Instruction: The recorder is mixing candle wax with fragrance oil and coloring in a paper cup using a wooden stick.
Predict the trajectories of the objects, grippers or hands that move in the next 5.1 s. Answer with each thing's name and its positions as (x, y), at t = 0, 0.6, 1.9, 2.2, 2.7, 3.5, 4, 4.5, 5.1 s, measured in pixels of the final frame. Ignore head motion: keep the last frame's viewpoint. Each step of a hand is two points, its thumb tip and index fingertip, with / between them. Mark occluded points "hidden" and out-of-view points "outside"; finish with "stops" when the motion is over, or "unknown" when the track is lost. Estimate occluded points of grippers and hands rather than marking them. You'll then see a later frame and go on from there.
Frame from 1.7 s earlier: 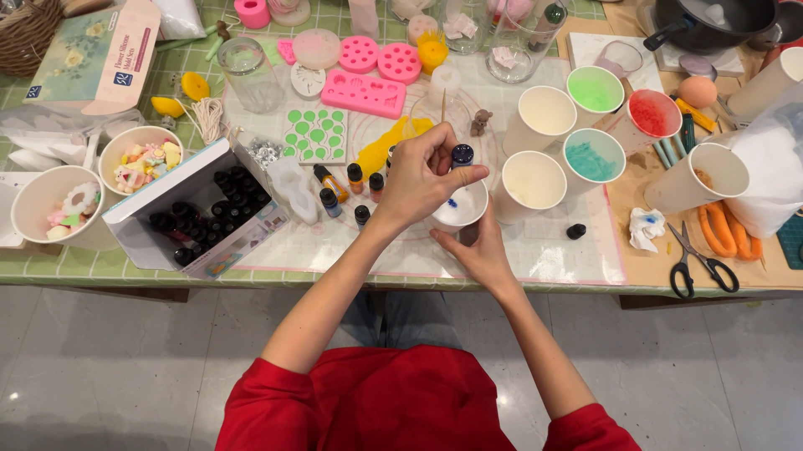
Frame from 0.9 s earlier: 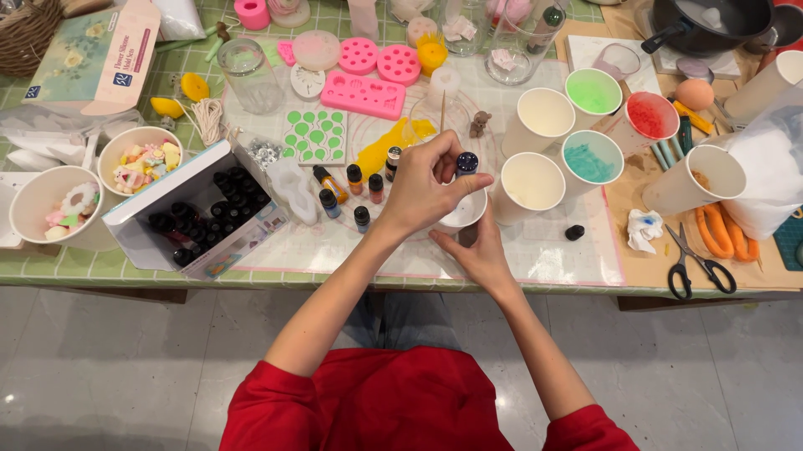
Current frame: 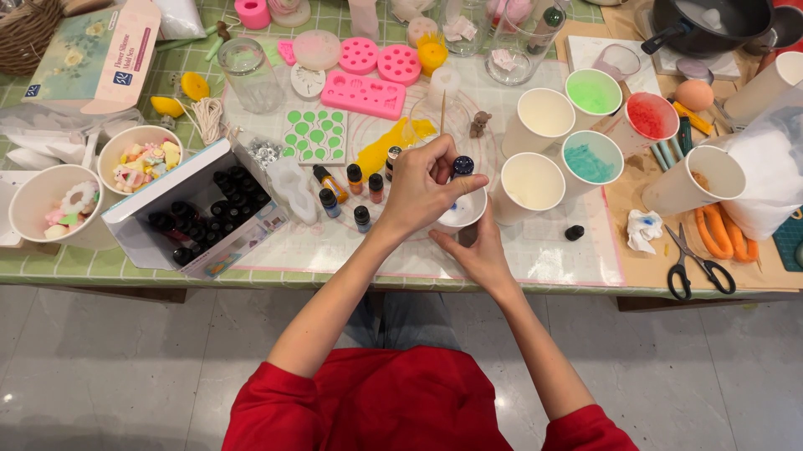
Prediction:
small blue dye bottle: (462, 169) (455, 168) (318, 227) stops
paper cup of blue-dyed wax: (459, 207) (459, 207) (451, 201) (452, 202) (443, 219) (452, 209) stops
thin wooden stick: (442, 127) (442, 127) (442, 127) (442, 127) (432, 210) (450, 224) (457, 215) (457, 212) (458, 207)
left hand: (485, 180)/(443, 175) (478, 179)/(445, 174) (328, 234)/(295, 202) (329, 233)/(293, 209) (457, 172)/(440, 159) (456, 208)/(446, 211) (478, 175)/(464, 188) (468, 174)/(460, 176) (470, 181)/(458, 184)

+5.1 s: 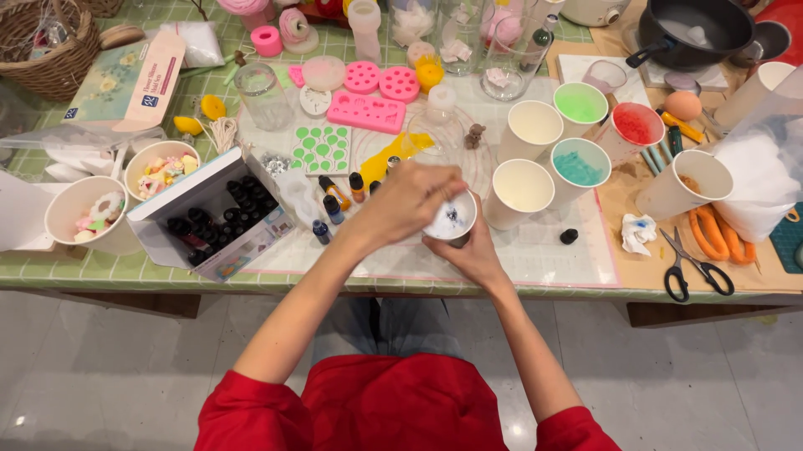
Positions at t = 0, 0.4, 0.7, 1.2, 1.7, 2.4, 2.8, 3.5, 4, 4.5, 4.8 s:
left hand: (461, 178)/(451, 183) (460, 178)/(449, 183) (459, 172)/(451, 177) (471, 179)/(462, 182) (471, 180)/(462, 186) (478, 164)/(466, 169) (471, 173)/(459, 181) (465, 163)/(452, 171) (471, 173)/(458, 182) (467, 173)/(454, 182) (472, 180)/(459, 188)

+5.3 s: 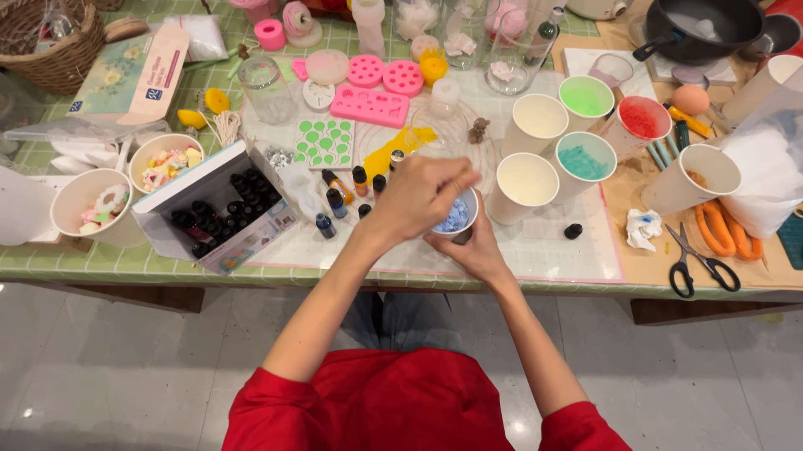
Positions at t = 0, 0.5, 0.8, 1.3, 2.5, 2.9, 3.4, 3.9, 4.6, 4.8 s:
left hand: (471, 169)/(453, 178) (446, 157)/(436, 169) (442, 158)/(432, 171) (441, 149)/(433, 163) (455, 151)/(442, 164) (457, 152)/(444, 166) (461, 168)/(450, 178) (455, 170)/(444, 179) (444, 160)/(434, 170) (454, 161)/(443, 170)

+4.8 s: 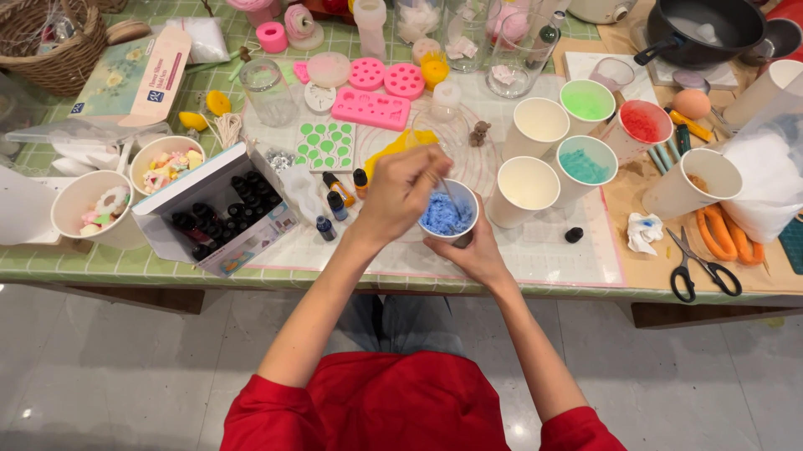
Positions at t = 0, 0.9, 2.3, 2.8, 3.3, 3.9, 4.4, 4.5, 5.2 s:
thin wooden stick: (445, 187) hidden hidden (434, 182) (426, 194) (422, 195) (432, 184) hidden hidden
left hand: (452, 164)/(441, 173) (446, 162)/(435, 172) (446, 155)/(436, 170) (435, 154)/(426, 171) (432, 156)/(420, 173) (430, 156)/(420, 175) (439, 162)/(430, 178) (443, 163)/(433, 176) (471, 176)/(460, 182)

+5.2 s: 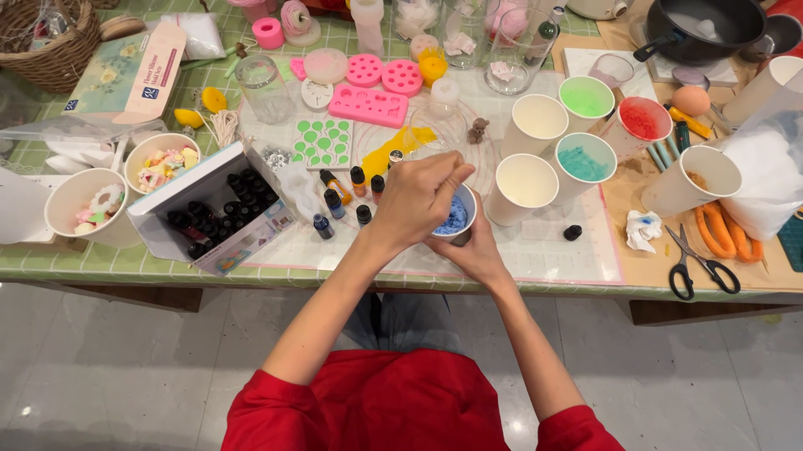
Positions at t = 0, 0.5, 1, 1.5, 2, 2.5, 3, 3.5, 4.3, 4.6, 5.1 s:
paper cup of blue-dyed wax: (448, 210) (450, 209) (447, 212) (450, 209) (451, 209) (449, 210) (450, 209) (451, 207) (452, 204) (456, 204) (459, 199)
thin wooden stick: hidden hidden hidden (435, 217) (429, 218) (424, 219) (424, 200) (436, 207) hidden hidden (444, 196)
left hand: (471, 172)/(460, 178) (469, 168)/(458, 175) (459, 177)/(451, 183) (431, 211)/(431, 208) (433, 215)/(431, 213) (426, 203)/(423, 206) (422, 198)/(421, 205) (429, 202)/(427, 208) (432, 193)/(426, 190) (456, 203)/(453, 201) (453, 173)/(445, 183)

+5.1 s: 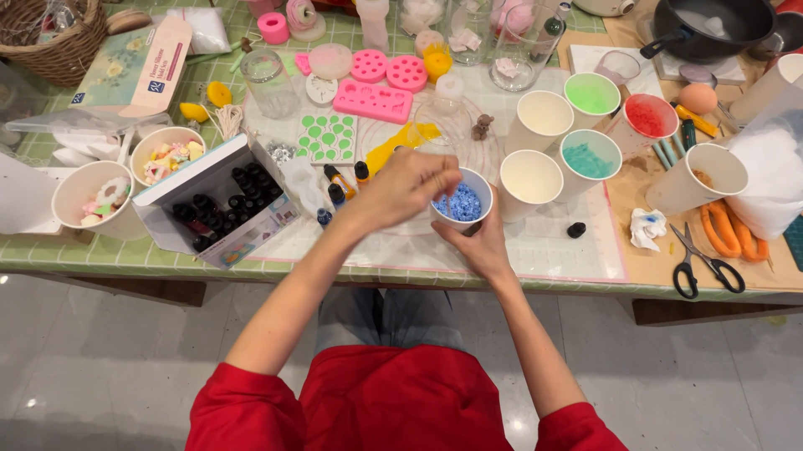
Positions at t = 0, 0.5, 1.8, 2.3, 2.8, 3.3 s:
thin wooden stick: (447, 198) (438, 164) (456, 199) (433, 174) (451, 203) (441, 188)
left hand: (456, 175)/(448, 185) (455, 145)/(447, 156) (462, 171)/(454, 179) (441, 163)/(442, 166) (448, 177)/(442, 187) (439, 183)/(435, 188)

